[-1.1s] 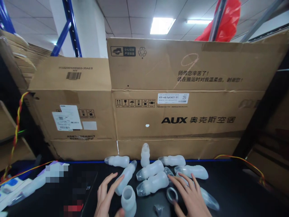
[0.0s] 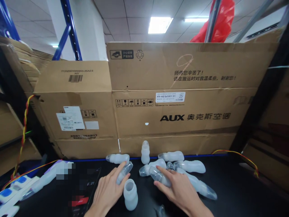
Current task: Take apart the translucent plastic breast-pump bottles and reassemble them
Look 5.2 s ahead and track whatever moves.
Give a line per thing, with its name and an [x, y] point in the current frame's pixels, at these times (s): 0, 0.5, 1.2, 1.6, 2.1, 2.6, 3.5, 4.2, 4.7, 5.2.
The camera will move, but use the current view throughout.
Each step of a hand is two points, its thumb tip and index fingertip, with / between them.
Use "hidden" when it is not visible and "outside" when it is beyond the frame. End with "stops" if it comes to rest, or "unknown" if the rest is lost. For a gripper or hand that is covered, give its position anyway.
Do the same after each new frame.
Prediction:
translucent plastic bottle: [121, 176] [118, 175] [119, 179] [117, 180] [115, 179] [114, 183] [116, 182] [129, 187] [115, 180] [111, 188]
translucent plastic bottle: [163, 177] [170, 178] [171, 182] [175, 178] [175, 186] [170, 180] hidden [178, 187] [177, 183] [167, 180]
clear plastic cap: [154, 172] [158, 173] [154, 180] [152, 187] stops
clear plastic cap: [128, 166] [126, 166] [129, 172] [131, 174] [111, 168] stops
translucent screw ring: hidden hidden hidden hidden [118, 175] [114, 174] [117, 173] [132, 186] hidden hidden
translucent screw ring: hidden hidden hidden hidden [169, 171] [168, 168] hidden hidden hidden [148, 176]
clear silicone spoon tip: hidden hidden hidden hidden [123, 170] [121, 170] [118, 168] [135, 179] [137, 178] [138, 177]
left hand: [125, 175]/[126, 163] [122, 172]/[122, 164] [124, 175]/[119, 182] [126, 174]/[117, 182] [121, 175]/[119, 169] [114, 173]/[118, 178] [116, 173]/[121, 177] [133, 181]/[129, 186] [132, 179]/[134, 180] [132, 176]/[131, 180]
right hand: [157, 183]/[156, 167] [164, 177]/[167, 176] [165, 177]/[163, 172] [166, 171]/[168, 175] [170, 169]/[169, 178] [171, 170]/[165, 171] unknown

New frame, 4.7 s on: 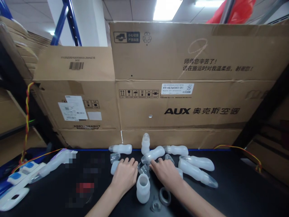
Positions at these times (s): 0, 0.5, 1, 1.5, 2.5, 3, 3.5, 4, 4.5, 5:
translucent plastic bottle: [117, 168] [114, 173] [116, 168] [128, 164] [127, 160] [129, 160] [128, 159] stops
translucent plastic bottle: [177, 173] [168, 169] [175, 164] [171, 173] [172, 167] [168, 171] [170, 164] [175, 178] stops
translucent plastic bottle: [196, 172] [196, 172] [196, 172] [196, 172] [196, 172] [196, 172] [196, 172] [196, 172] [194, 164] [199, 162]
clear plastic cap: [213, 183] [213, 183] [213, 183] [213, 183] [213, 183] [213, 183] [213, 183] [213, 183] [211, 173] [195, 167]
left hand: [134, 167]/[136, 168] [134, 165]/[133, 168] [134, 162]/[132, 163] [125, 161]/[130, 157] [132, 162]/[118, 145] [132, 163]/[120, 145] [130, 162]/[121, 148] [110, 164]/[115, 153] [115, 148]/[111, 145] [117, 143]/[112, 140]
right hand: [152, 165]/[154, 166] [162, 166]/[165, 165] [164, 164]/[173, 160] [167, 164]/[165, 164] [169, 163]/[173, 149] [170, 163]/[170, 152] [173, 162]/[172, 152] [212, 184]/[216, 175] [208, 176]/[206, 173] [192, 158]/[189, 150]

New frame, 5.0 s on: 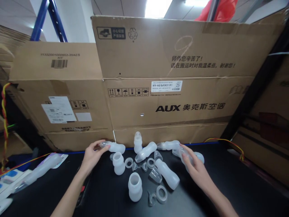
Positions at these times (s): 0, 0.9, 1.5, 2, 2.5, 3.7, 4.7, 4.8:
translucent plastic bottle: [115, 147] [105, 169] [105, 166] [106, 164] [112, 172] [116, 174] [104, 177] [104, 176]
translucent plastic bottle: [186, 157] [172, 161] [178, 162] [181, 164] [182, 165] [182, 162] [181, 165] [181, 165]
clear plastic cap: [104, 145] [111, 163] [110, 158] [111, 155] [121, 162] [128, 166] [130, 168] [130, 168]
clear plastic cap: [186, 163] [166, 157] [168, 158] [169, 161] [164, 153] stops
translucent screw ring: hidden hidden hidden hidden hidden [120, 172] [118, 180] [118, 180]
left hand: [109, 144]/[104, 141] [115, 163]/[115, 158] [113, 164]/[112, 156] [110, 163]/[111, 156] [118, 171]/[114, 169] [122, 169]/[118, 175] [126, 172]/[123, 181] [126, 171]/[122, 180]
right hand: [183, 154]/[180, 146] [169, 160]/[170, 151] [173, 161]/[176, 155] [177, 163]/[177, 160] [178, 164]/[178, 162] [178, 161]/[175, 165] [176, 163]/[174, 166] [175, 164]/[174, 167]

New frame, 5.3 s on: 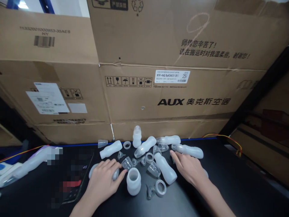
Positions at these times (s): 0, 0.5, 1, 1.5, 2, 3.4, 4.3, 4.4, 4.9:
translucent plastic bottle: [99, 172] [99, 172] [99, 172] [100, 172] [112, 168] [106, 169] [108, 164] [109, 162] [116, 155]
translucent plastic bottle: [199, 171] [199, 169] [200, 170] [199, 169] [184, 161] [181, 155] [181, 161] [181, 155] [176, 164]
translucent screw ring: [116, 175] [116, 174] [116, 174] [117, 174] [115, 165] hidden [121, 176] stops
left hand: [124, 170]/[121, 171] [123, 171]/[121, 172] [123, 170]/[121, 171] [123, 169]/[121, 170] [115, 169]/[117, 161] [105, 155]/[107, 146] [115, 161]/[107, 146] stops
right hand: [172, 152]/[175, 162] [176, 158]/[176, 163] [172, 156]/[174, 158] [171, 154]/[175, 164] [178, 159]/[179, 153] [177, 152]/[180, 141] [186, 149]/[181, 141] [184, 149]/[181, 142] [185, 152]/[178, 145]

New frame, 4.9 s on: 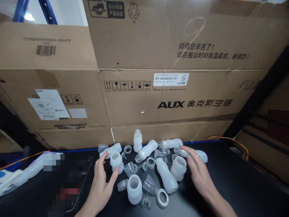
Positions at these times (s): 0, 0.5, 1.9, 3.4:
translucent open bottle body: [134, 190] [135, 190] [128, 176] [128, 176]
translucent plastic bottle: [198, 155] [185, 155] [190, 157] [196, 166]
clear plastic cap: [178, 151] [177, 153] [182, 151] [193, 142]
left hand: [115, 168]/[108, 153] [130, 193]/[130, 180] [122, 177]/[126, 168] [122, 179]/[126, 168]
right hand: [188, 157]/[181, 149] [186, 160]/[182, 150] [189, 151]/[190, 142] [184, 156]/[193, 161]

